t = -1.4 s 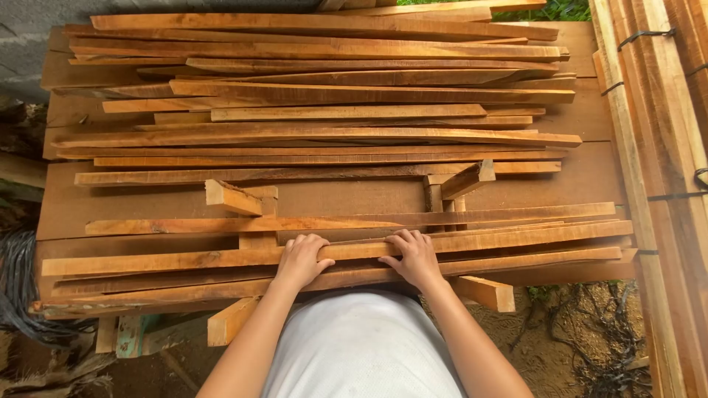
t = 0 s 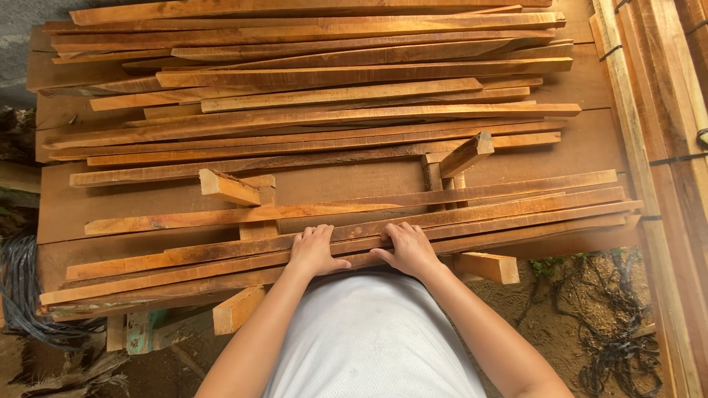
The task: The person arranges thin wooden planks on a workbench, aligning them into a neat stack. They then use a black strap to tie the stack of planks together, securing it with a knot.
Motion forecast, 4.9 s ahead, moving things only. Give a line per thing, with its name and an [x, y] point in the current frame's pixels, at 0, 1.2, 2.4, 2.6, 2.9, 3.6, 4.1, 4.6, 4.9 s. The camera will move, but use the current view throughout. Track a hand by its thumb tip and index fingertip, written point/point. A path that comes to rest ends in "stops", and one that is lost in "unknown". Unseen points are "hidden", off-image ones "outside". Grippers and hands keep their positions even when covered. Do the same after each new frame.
light orange wooden plank: [348, 245] [345, 242] [346, 242] [346, 242] [346, 244] [354, 220] [353, 220] [351, 227] [356, 216]
thin curved plank with dark patch: [348, 232] [347, 233] [348, 233] [349, 232] [348, 231] [356, 196] [351, 195] [347, 192] [345, 188]
left hand: [348, 265]/[329, 229] [345, 268]/[330, 229] [345, 257]/[332, 231] [344, 259]/[331, 230] [346, 263]/[329, 227] [332, 237]/[322, 218] [327, 233]/[324, 220] [327, 238]/[325, 225] [330, 226]/[329, 212]
right hand: [375, 254]/[387, 240] [365, 251]/[367, 231] [360, 251]/[364, 231] [361, 255]/[368, 234] [361, 255]/[366, 235] [361, 206]/[361, 189] [359, 202]/[362, 188] [352, 205]/[360, 186] [363, 222]/[372, 208]

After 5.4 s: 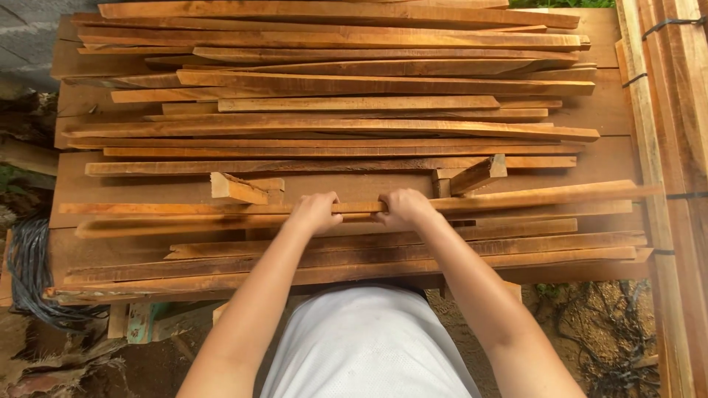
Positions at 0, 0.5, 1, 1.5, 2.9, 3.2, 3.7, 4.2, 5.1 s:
light orange wooden plank: [360, 216] [354, 227] [358, 225] [355, 236] [357, 247] [354, 243] stops
thin curved plank with dark patch: [352, 207] [349, 211] [353, 209] [356, 207] [356, 207] [356, 207] [356, 208] [354, 240] [353, 254]
left hand: [335, 218]/[332, 209] [337, 211]/[334, 199] [334, 238]/[336, 222] [333, 246]/[329, 229] [345, 252]/[334, 242] [345, 248]/[333, 237] [341, 224]/[331, 203] [341, 251]/[330, 240] [339, 283]/[331, 248]
right hand: [382, 220]/[389, 209] [369, 212]/[376, 197] [379, 231]/[376, 216] [379, 244]/[379, 226] [363, 252]/[367, 239] [364, 246]/[367, 235] [373, 221]/[380, 202] [379, 250]/[378, 238] [365, 278]/[372, 244]

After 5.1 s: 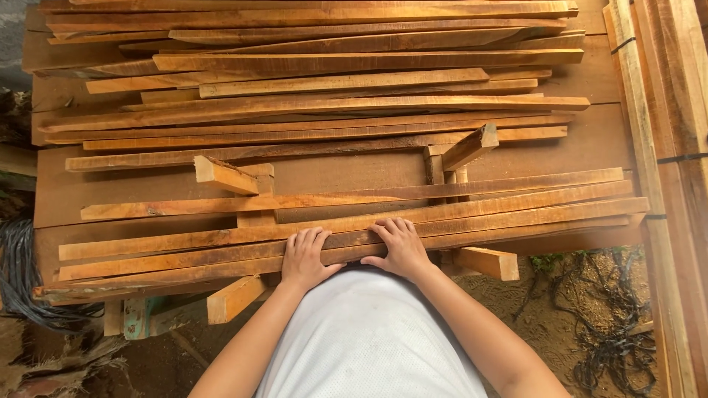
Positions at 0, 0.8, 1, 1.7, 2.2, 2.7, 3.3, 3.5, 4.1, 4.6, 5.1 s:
two-tone wooden plank with pointed end: [352, 197] [352, 197] [352, 197] [352, 197] [363, 201] [353, 191] [351, 215] [351, 218] [354, 221] [352, 221] [351, 216]
light orange wooden plank: [347, 223] [351, 227] [349, 226] [362, 223] [356, 226] [356, 226] hidden hidden hidden hidden hidden
left hand: [338, 267]/[329, 233] [341, 270]/[332, 237] [340, 270]/[333, 236] [342, 266]/[334, 235] [345, 249]/[333, 235] [331, 206]/[330, 190] [334, 231]/[325, 211] [335, 236]/[327, 218] stops
right hand: [365, 262]/[371, 228] [334, 225]/[358, 224] [326, 225]/[361, 226] [342, 231]/[359, 223] [355, 217]/[357, 209] [374, 202]/[375, 187] [374, 225]/[373, 207] [374, 228]/[375, 209] [371, 228]/[376, 214] [360, 229]/[363, 213] [356, 225]/[365, 210]

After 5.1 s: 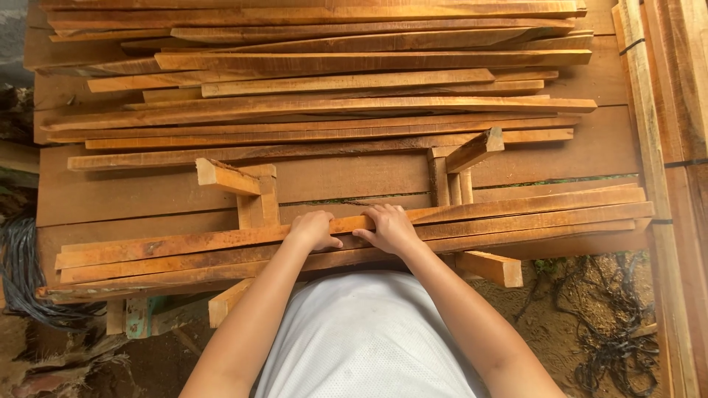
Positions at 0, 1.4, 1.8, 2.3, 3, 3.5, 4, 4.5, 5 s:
left hand: [338, 245]/[331, 223] [346, 256]/[333, 228] [341, 266]/[332, 225] [342, 273]/[330, 219] [348, 261]/[327, 216] [344, 236]/[326, 226] [339, 233]/[327, 225] [339, 234]/[329, 227] [328, 233]/[319, 224]
right hand: [355, 232]/[364, 217] [354, 236]/[359, 215] [352, 240]/[359, 221] [356, 273]/[354, 217] [348, 259]/[350, 212] [350, 245]/[353, 222] [349, 243]/[353, 221] [348, 243]/[353, 224] [339, 225]/[358, 227]

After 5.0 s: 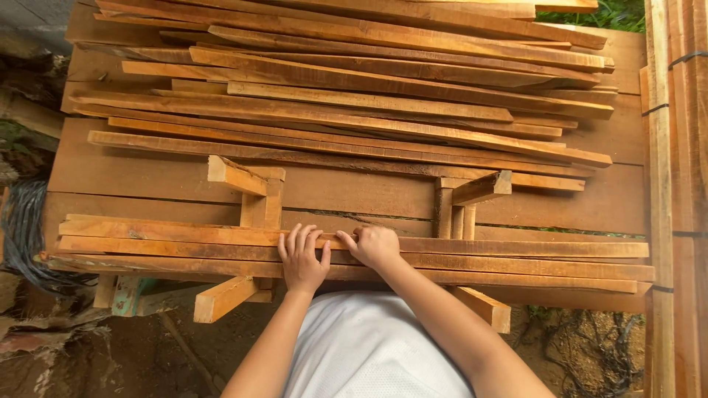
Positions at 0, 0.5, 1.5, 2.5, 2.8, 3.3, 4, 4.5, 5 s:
two-tone wooden plank with pointed end: [348, 241] [340, 241] [348, 241] [395, 253] [391, 251] [374, 250] [340, 243] [327, 245] [342, 242]
thin curved plank with dark patch: [351, 258] [342, 257] [350, 256] [397, 270] [393, 269] [377, 268] [341, 259] [327, 262] [343, 257]
brown rough-edged wooden plank: [341, 273] [333, 274] [340, 271] [384, 282] [381, 279] [366, 280] [333, 274] [321, 275] [336, 271]
left hand: [328, 243]/[320, 233] [255, 275]/[280, 289] [248, 255]/[278, 256] [456, 254]/[437, 248] [454, 255]/[432, 249] [429, 257]/[425, 245] [255, 276]/[279, 275] [261, 248]/[271, 262] [283, 246]/[281, 267]
right hand: [341, 237]/[359, 241] [313, 243]/[334, 232] [314, 247]/[336, 236] [464, 254]/[441, 275] [467, 253]/[439, 266] [448, 264]/[426, 279] [286, 247]/[299, 231] [270, 251]/[281, 233] [316, 243]/[313, 233]

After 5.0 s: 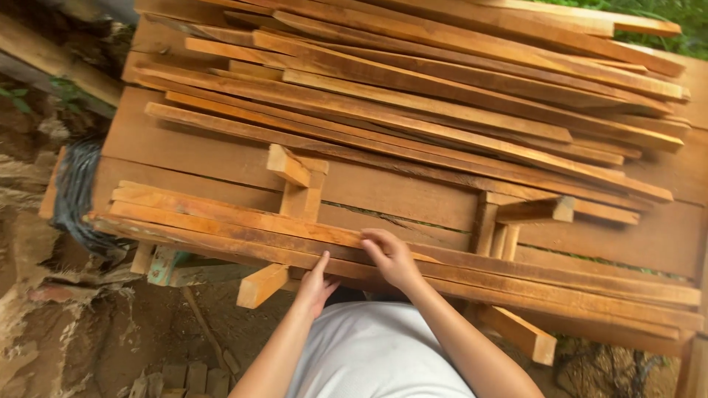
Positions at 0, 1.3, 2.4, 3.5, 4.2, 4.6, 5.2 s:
two-tone wooden plank with pointed end: [387, 248] [399, 212] [403, 211] [393, 205] [426, 217] stops
thin curved plank with dark patch: [387, 263] [399, 227] [401, 226] [391, 221] [423, 232] stops
brown rough-edged wooden plank: [376, 275] [385, 239] [386, 237] [377, 232] [412, 245] stops
left hand: [330, 243]/[320, 263] [340, 220]/[324, 233] [365, 247]/[382, 200] [362, 242]/[379, 197] [485, 255]/[477, 219] [501, 257]/[485, 219] [500, 256]/[484, 219]
right hand: [363, 245]/[361, 234] [452, 234]/[443, 250] [418, 247]/[428, 205] [417, 242]/[426, 203] [562, 278]/[592, 253] [543, 270]/[572, 244] [542, 269]/[572, 245]

